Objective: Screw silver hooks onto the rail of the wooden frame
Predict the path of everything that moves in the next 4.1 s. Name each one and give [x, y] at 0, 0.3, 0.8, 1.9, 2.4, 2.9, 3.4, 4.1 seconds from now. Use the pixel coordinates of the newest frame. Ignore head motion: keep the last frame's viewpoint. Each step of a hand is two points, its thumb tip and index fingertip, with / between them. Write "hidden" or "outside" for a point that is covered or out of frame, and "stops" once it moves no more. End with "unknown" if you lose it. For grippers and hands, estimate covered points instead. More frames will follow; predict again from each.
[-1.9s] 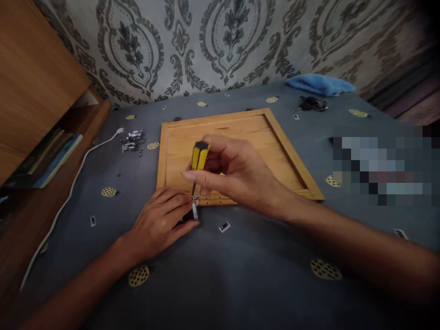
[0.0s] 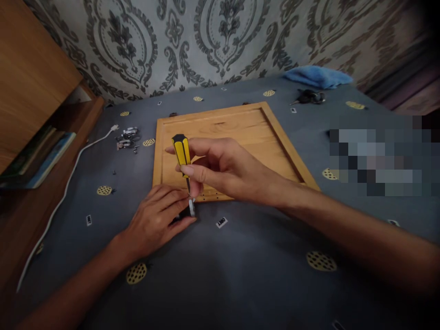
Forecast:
right hand: [179, 172]/[185, 173] [174, 179]/[188, 174] [171, 183]/[187, 174] [171, 170]/[197, 168] [178, 177]/[194, 179] [173, 182]/[193, 172] [173, 177]/[195, 172] [176, 172]/[195, 168]

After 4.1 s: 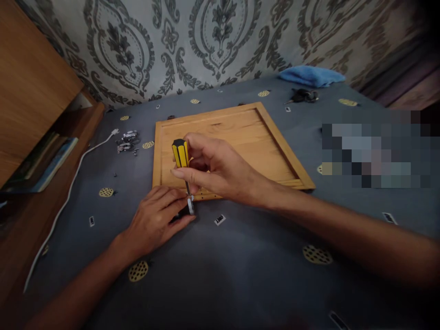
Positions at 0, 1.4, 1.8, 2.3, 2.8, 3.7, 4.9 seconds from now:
yellow and black screwdriver: [183, 162] [177, 162] [168, 163] [166, 162] [174, 161] [176, 160] [181, 159]
right hand: [173, 171]/[191, 167] [172, 174]/[189, 172] [165, 173]/[181, 173] [162, 174]/[177, 173] [166, 172]/[181, 163] [166, 169]/[187, 163] [168, 168]/[191, 161]

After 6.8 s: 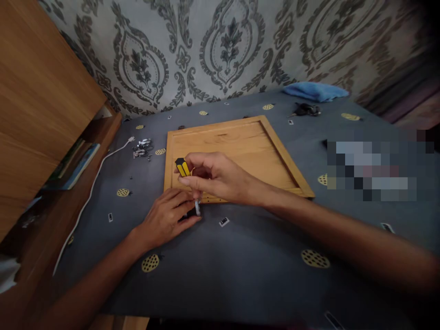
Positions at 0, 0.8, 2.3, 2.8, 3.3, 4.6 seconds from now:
right hand: [178, 182]/[194, 182] [173, 180]/[188, 181] [179, 171]/[195, 171] [180, 180]/[194, 180] [174, 175]/[191, 176] [180, 177]/[191, 176]

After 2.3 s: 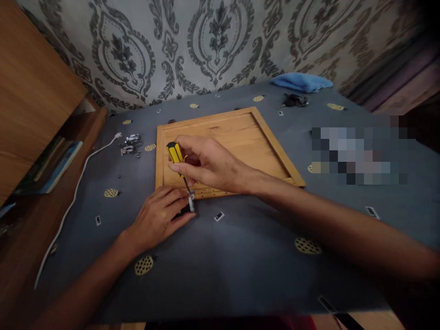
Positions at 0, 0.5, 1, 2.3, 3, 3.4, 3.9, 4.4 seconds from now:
right hand: [168, 167]/[186, 165] [171, 176]/[186, 175] [164, 171]/[182, 171] [171, 173]/[182, 171] [169, 172]/[187, 167] [173, 174]/[187, 170] [169, 161]/[188, 158] [171, 167]/[191, 163]

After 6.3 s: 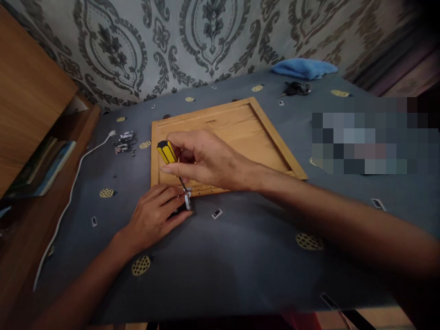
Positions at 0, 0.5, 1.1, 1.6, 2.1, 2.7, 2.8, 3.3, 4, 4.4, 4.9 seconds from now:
yellow and black screwdriver: [171, 159] [174, 158] [172, 166] [176, 170] [172, 170] [172, 168] [172, 168] [172, 168] [171, 170] [181, 174] [178, 174]
right hand: [160, 166]/[184, 161] [162, 163]/[185, 160] [165, 172]/[187, 167] [122, 158]/[153, 166] [97, 124]/[148, 171] [122, 104]/[150, 154] [116, 114]/[148, 152] [95, 150]/[170, 178] [103, 103]/[183, 162] [124, 114]/[189, 168] [121, 126]/[186, 172]

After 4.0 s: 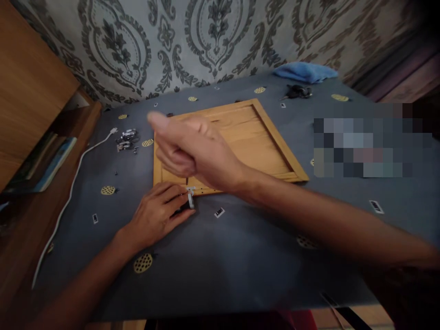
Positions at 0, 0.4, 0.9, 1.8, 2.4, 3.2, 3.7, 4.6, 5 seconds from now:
yellow and black screwdriver: [184, 167] [193, 171] [189, 171] [181, 174] [181, 171] [182, 170] [183, 172] [188, 173] [184, 175]
right hand: [122, 98]/[194, 160] [144, 110]/[198, 166] [138, 122]/[194, 170] [127, 135]/[145, 171] [140, 125]/[142, 154] [141, 122]/[151, 159] [142, 126]/[150, 172] [170, 109]/[163, 169] [151, 117]/[153, 166]

